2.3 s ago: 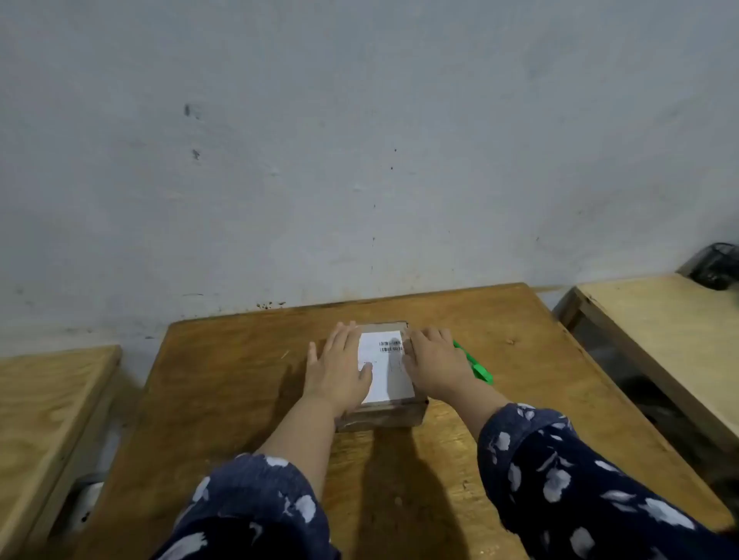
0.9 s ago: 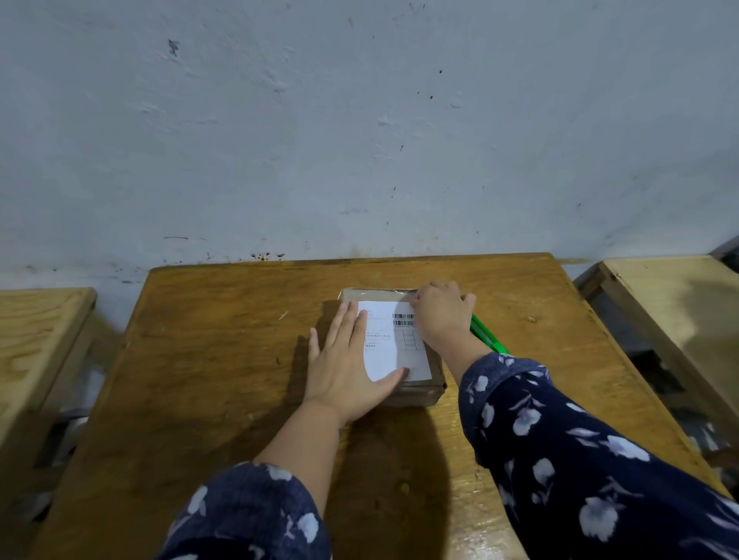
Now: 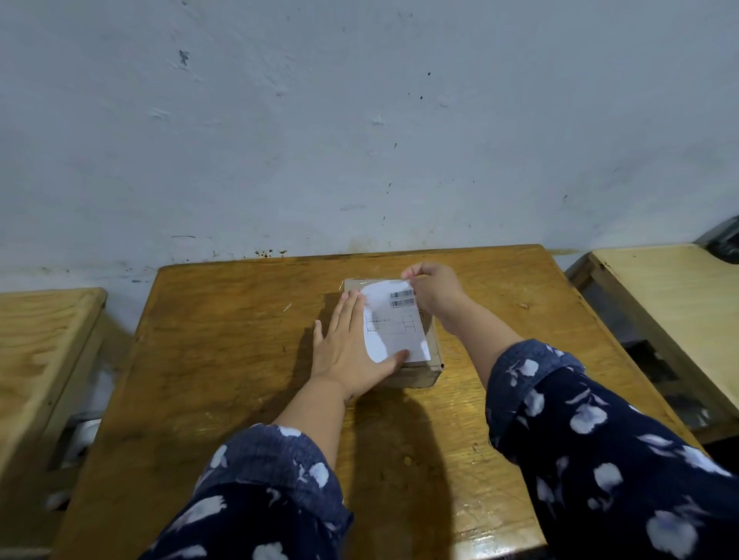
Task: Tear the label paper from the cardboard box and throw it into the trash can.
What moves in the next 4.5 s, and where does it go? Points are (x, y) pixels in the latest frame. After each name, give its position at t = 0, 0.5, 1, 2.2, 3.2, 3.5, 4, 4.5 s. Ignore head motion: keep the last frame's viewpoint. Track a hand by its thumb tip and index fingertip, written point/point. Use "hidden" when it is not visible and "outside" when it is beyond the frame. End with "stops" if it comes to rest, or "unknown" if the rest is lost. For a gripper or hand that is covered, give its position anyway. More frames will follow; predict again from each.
brown cardboard box: (393, 334) (392, 334) (395, 313) (402, 315) stops
white label paper: (394, 323) (396, 330) (425, 304) (488, 285) outside outside outside outside
left hand: (409, 347)/(360, 288) (408, 349)/(360, 291) (405, 368)/(367, 297) (477, 279)/(471, 254) outside (681, 489)/(654, 472) outside outside
right hand: (419, 283)/(402, 281) (396, 297)/(405, 300) (448, 282)/(452, 294) (507, 258)/(503, 270) outside outside outside outside

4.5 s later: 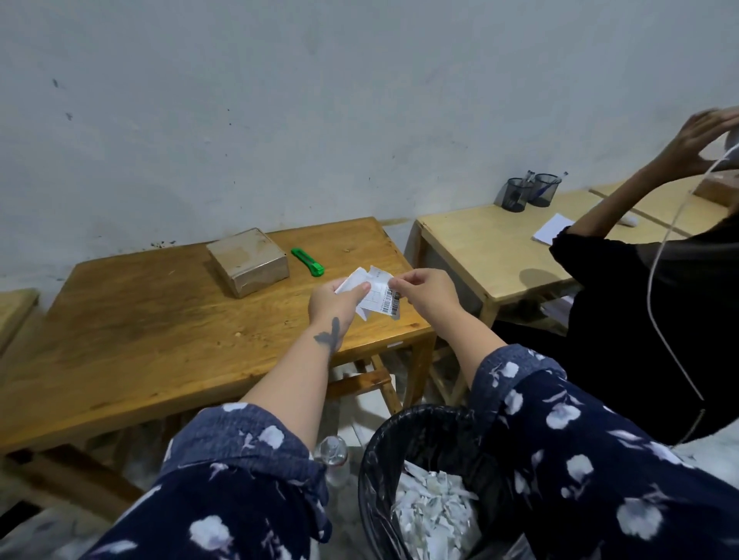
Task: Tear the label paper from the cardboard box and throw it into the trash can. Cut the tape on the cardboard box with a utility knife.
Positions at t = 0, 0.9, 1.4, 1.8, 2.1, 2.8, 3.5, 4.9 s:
brown cardboard box: (248, 262) (248, 262) (248, 262) (248, 262) (248, 262) (248, 262) (248, 262) (201, 289)
white label paper: (373, 293) (472, 345) (447, 348) (470, 417) hidden hidden hidden hidden
green utility knife: (307, 262) (307, 262) (307, 262) (307, 262) (307, 262) (307, 262) (307, 262) (236, 251)
left hand: (367, 281)/(358, 278) (463, 313)/(462, 317) (403, 360)/(402, 377) (446, 395)/(453, 393) (438, 465)/(440, 458) (378, 350)/(384, 351) (231, 269)/(239, 265) (198, 282)/(173, 265)
right hand: (390, 279)/(389, 282) (470, 323)/(479, 324) (472, 334)/(471, 340) (457, 397)/(454, 402) (464, 445)/(463, 450) (400, 343)/(395, 349) (278, 267)/(276, 271) (227, 260)/(241, 247)

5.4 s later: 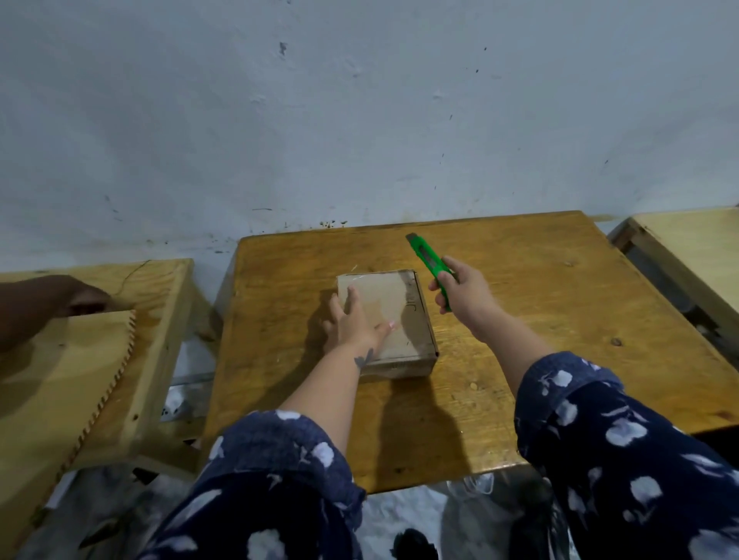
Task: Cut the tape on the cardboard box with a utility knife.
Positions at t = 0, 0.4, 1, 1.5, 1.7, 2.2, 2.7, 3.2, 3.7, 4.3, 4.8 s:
green utility knife: (433, 266) (441, 273) (404, 257) (380, 269) (373, 269) (371, 269) (425, 265) (437, 272) (405, 332) (391, 343) (394, 344)
left hand: (391, 320)/(349, 282) (390, 318)/(350, 282) (399, 312)/(352, 283) (397, 313)/(351, 284) (397, 313)/(351, 285) (395, 313)/(347, 285) (398, 314)/(349, 284) (396, 299)/(348, 279) (383, 360)/(361, 293) stops
right hand: (441, 276)/(445, 254) (436, 294)/(438, 256) (412, 263)/(403, 251) (393, 263)/(370, 251) (388, 265)/(363, 252) (393, 266)/(367, 250) (450, 257)/(420, 245) (449, 278)/(432, 263) (420, 321)/(403, 309) (403, 335)/(387, 317) (420, 336)/(390, 312)

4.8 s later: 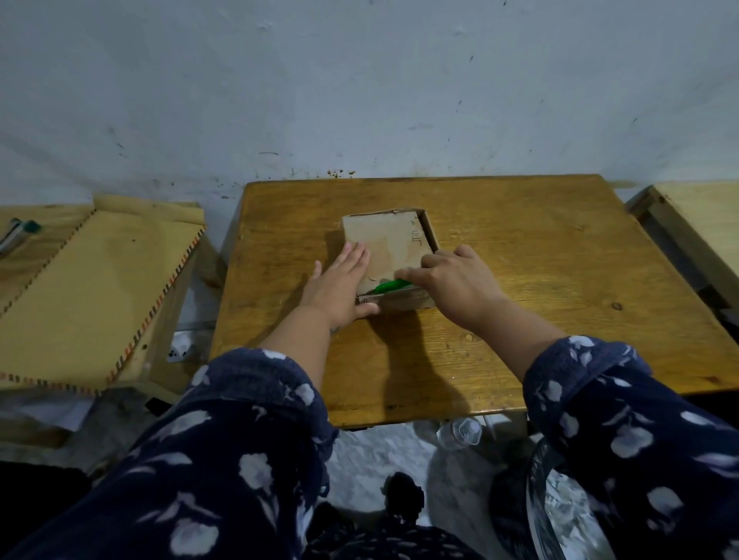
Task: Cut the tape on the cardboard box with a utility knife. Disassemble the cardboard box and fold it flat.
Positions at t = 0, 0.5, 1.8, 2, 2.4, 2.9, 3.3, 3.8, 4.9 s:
brown cardboard box: (389, 260) (393, 259) (398, 256) (398, 255) (398, 254) (398, 266) (403, 264) (404, 265) (416, 283)
green utility knife: (395, 285) (453, 278) (524, 246) (520, 240) (518, 246) stops
left hand: (379, 306)/(367, 243) (379, 305)/(366, 242) (427, 250)/(397, 217) (435, 254)/(397, 219) (434, 254)/(397, 219) (423, 263)/(396, 226) (423, 263)/(393, 225) (425, 266)/(397, 225) (389, 265)/(366, 237)
right hand: (421, 282)/(393, 257) (484, 270)/(448, 251) (512, 252)/(520, 245) (509, 251)/(519, 243) (451, 227)/(450, 218) (441, 271)/(453, 261) (466, 268)/(470, 232) (455, 234)/(444, 209) (462, 296)/(466, 258)

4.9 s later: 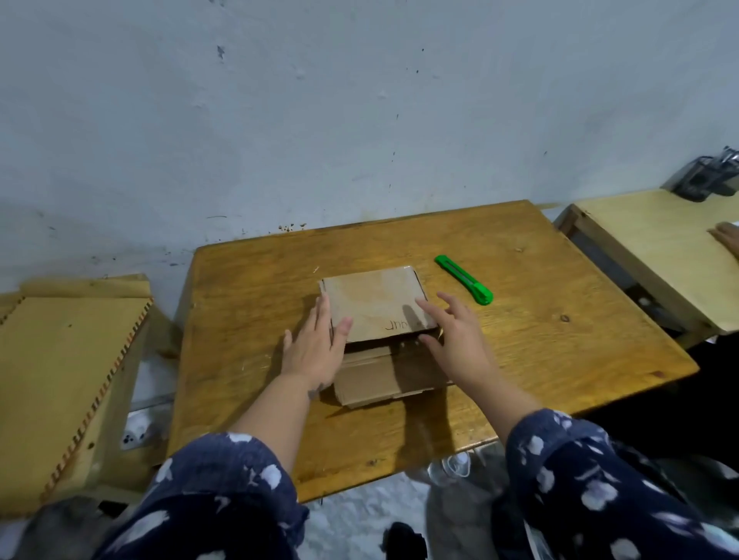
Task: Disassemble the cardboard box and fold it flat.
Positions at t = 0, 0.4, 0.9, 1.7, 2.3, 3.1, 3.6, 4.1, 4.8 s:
brown cardboard box: (379, 329) (383, 319) (375, 322) (378, 324) (388, 318) (375, 323) (383, 314) (384, 320) (381, 322)
left hand: (349, 316)/(323, 290) (352, 346)/(319, 294) (384, 322)/(384, 275) (372, 276)/(386, 257) (356, 312)/(312, 282) (336, 316)/(316, 278) (382, 283)/(369, 243) (394, 277)/(390, 245) (385, 299)/(376, 273)
right hand: (425, 335)/(422, 297) (424, 299)/(414, 284) (416, 320)/(406, 294) (404, 308)/(415, 270) (423, 234)/(428, 230) (399, 260)/(393, 235) (416, 299)/(417, 262) (426, 284)/(424, 271) (427, 287)/(421, 283)

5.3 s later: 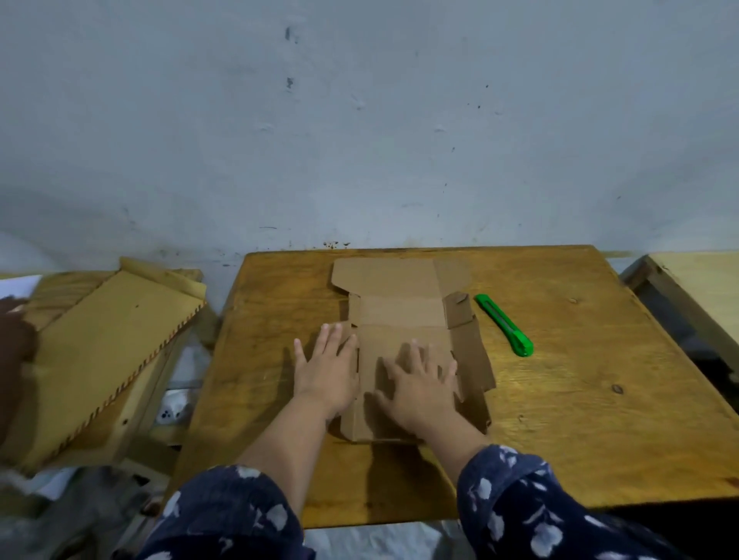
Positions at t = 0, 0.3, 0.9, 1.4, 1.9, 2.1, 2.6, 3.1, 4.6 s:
brown cardboard box: (404, 350) (397, 357) (394, 350) (392, 359) (388, 323) (386, 325) (394, 330) (393, 356) (387, 355)
left hand: (350, 367)/(354, 327) (310, 356)/(303, 320) (374, 330)/(363, 294) (397, 367)/(360, 320) (386, 338)/(352, 303) (383, 336)/(356, 306) (381, 267)/(382, 240) (374, 281)/(381, 289) (383, 368)/(375, 332)
right hand: (372, 389)/(382, 353) (366, 402)/(382, 359) (411, 340)/(418, 312) (458, 281)/(465, 270) (458, 260)/(465, 244) (458, 275)/(474, 253) (463, 291)/(477, 273) (451, 313)/(445, 309) (458, 344)/(475, 315)

